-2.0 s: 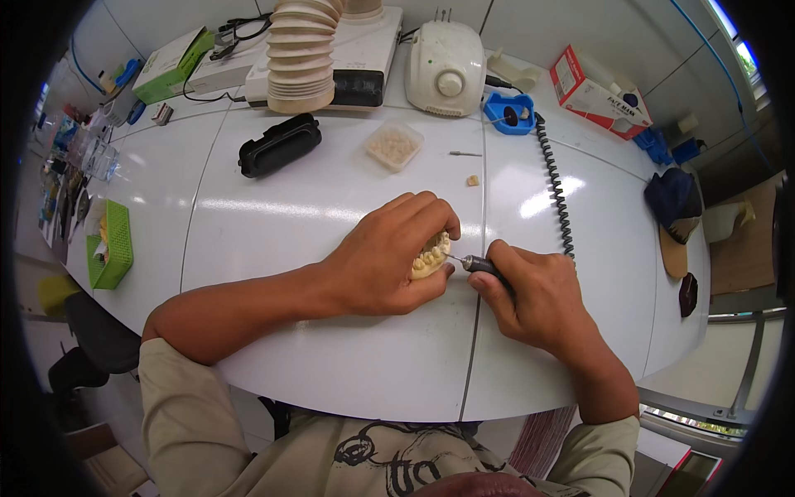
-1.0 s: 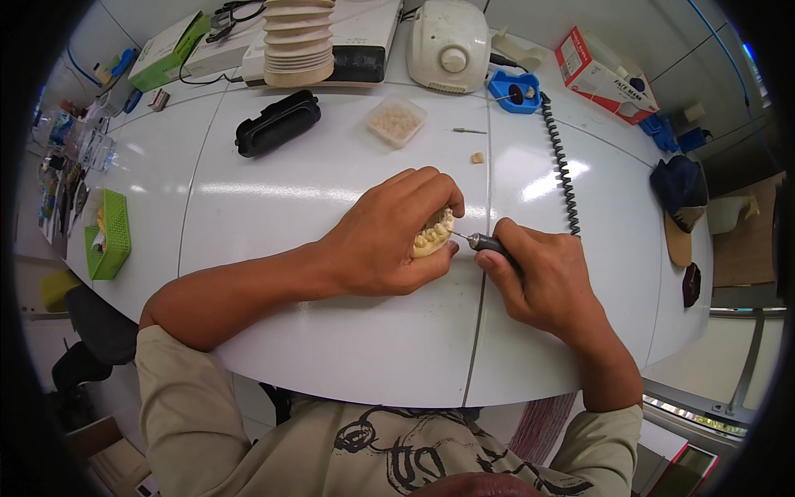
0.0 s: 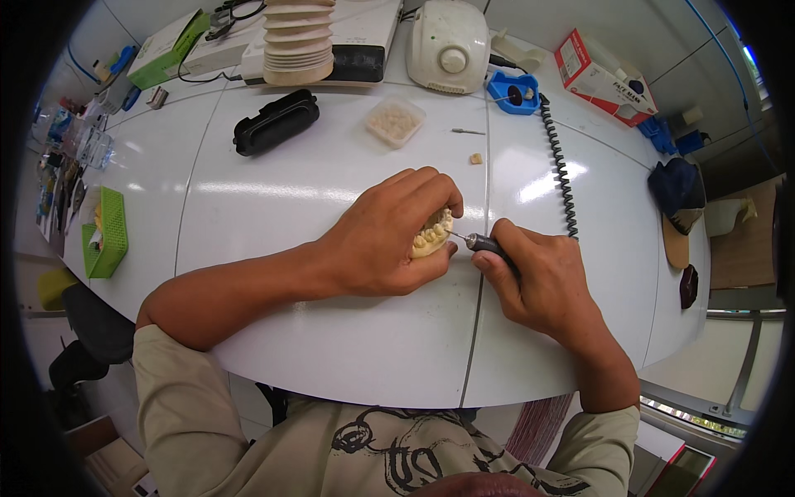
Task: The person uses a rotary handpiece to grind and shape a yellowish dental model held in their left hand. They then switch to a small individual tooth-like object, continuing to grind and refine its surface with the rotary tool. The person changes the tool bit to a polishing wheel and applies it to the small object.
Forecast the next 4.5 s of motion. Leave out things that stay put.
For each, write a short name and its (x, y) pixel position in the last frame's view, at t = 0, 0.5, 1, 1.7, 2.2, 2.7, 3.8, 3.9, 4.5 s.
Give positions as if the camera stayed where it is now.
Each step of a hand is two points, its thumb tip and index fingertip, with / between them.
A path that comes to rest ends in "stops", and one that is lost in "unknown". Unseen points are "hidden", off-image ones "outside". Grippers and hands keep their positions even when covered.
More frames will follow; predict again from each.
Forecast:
yellowish dental model: (431, 235) (430, 235) (424, 225) (412, 228) (422, 199) (423, 205) (424, 216) stops
dark rotary handpiece with coiled cord: (488, 246) (490, 245) (516, 215) (506, 209) (508, 210) (509, 216) (497, 235) (497, 236) (494, 242)
left hand: (445, 249)/(450, 215) (444, 249)/(450, 214) (450, 253)/(436, 198) (431, 275)/(427, 199) (448, 264)/(448, 171) (446, 234)/(441, 178) (450, 246)/(437, 190) stops
right hand: (474, 256)/(506, 257) (475, 257)/(506, 256) (502, 220)/(526, 230) (494, 215)/(518, 226) (496, 215)/(521, 229) (495, 224)/(521, 231) (482, 246)/(511, 248) (482, 246)/(511, 248) (479, 253)/(507, 251)

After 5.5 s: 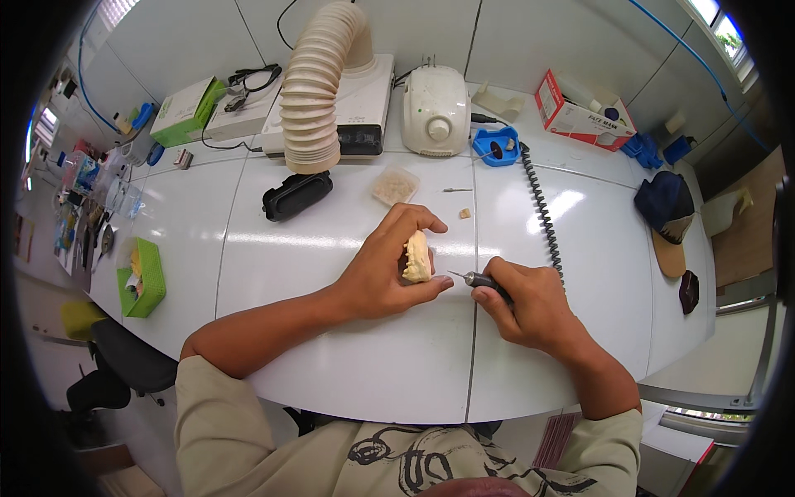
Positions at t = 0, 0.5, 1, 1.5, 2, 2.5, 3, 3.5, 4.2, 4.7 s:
yellowish dental model: (417, 257) (422, 253) (425, 257) (427, 257) (430, 267) (433, 270) (435, 274) stops
left hand: (441, 284)/(440, 218) (447, 291)/(453, 234) (447, 292)/(455, 237) (447, 292)/(457, 234) (449, 302)/(459, 247) (451, 311)/(461, 252) stops
right hand: (473, 293)/(496, 289) (480, 279)/(499, 278) (480, 278)/(499, 278) (478, 279)/(498, 278) (473, 289)/(494, 286) (468, 294)/(491, 288) stops

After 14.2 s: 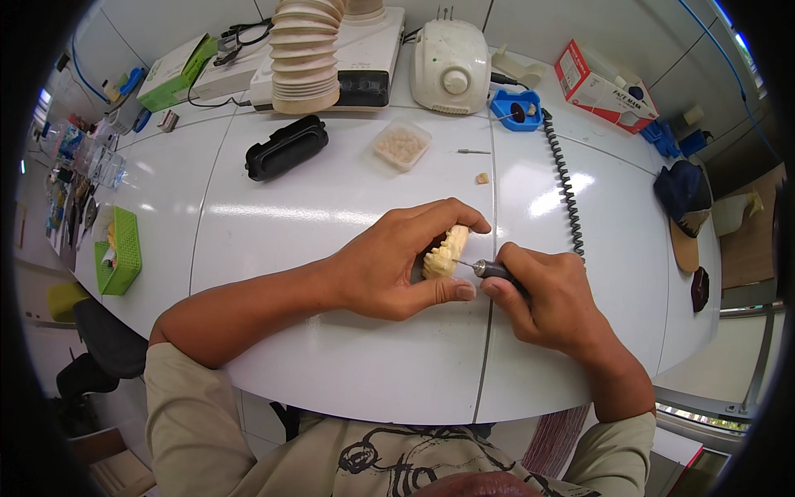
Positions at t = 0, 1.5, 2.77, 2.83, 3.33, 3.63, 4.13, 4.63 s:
dark rotary handpiece with coiled cord: (497, 272) (497, 271) (502, 259) (502, 259) (505, 260) (511, 254) stops
right hand: (481, 287)/(509, 278) (483, 282)/(511, 276) (488, 272)/(512, 269) (488, 272)/(513, 269) (491, 271)/(513, 271) (496, 262)/(521, 266) stops

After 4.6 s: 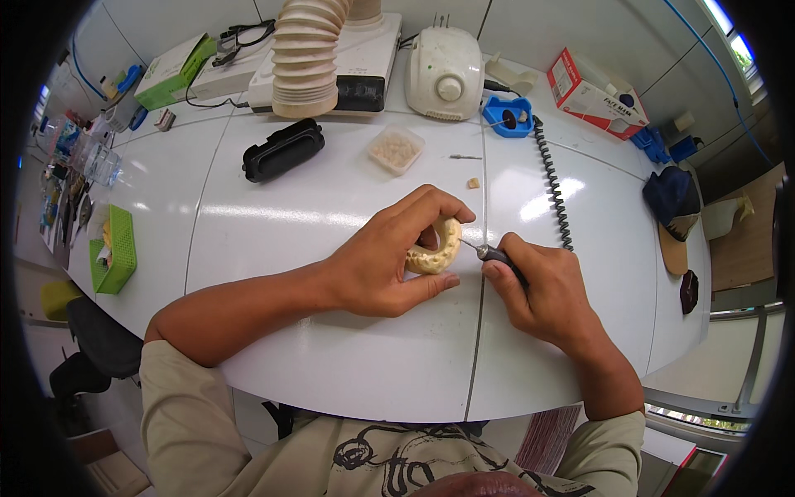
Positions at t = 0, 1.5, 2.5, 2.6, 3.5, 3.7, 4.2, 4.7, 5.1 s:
yellowish dental model: (437, 250) (439, 254) (439, 253) (439, 254) (439, 253) (438, 252) (439, 253) (408, 237) (408, 209)
dark rotary handpiece with coiled cord: (498, 257) (494, 264) (497, 257) (496, 259) (488, 271) (488, 270) (489, 270) (506, 226) (507, 215)
left hand: (448, 285)/(467, 223) (454, 299)/(463, 224) (453, 298)/(463, 224) (453, 298)/(462, 224) (457, 297)/(461, 222) (457, 298)/(462, 221) (457, 297)/(460, 220) (422, 288)/(421, 211) (424, 264)/(425, 173)
right hand: (483, 267)/(509, 271) (480, 274)/(504, 273) (480, 272)/(505, 273) (479, 272)/(505, 272) (477, 280)/(503, 277) (476, 280)/(502, 277) (477, 279)/(503, 277) (494, 233)/(516, 243) (495, 224)/(515, 234)

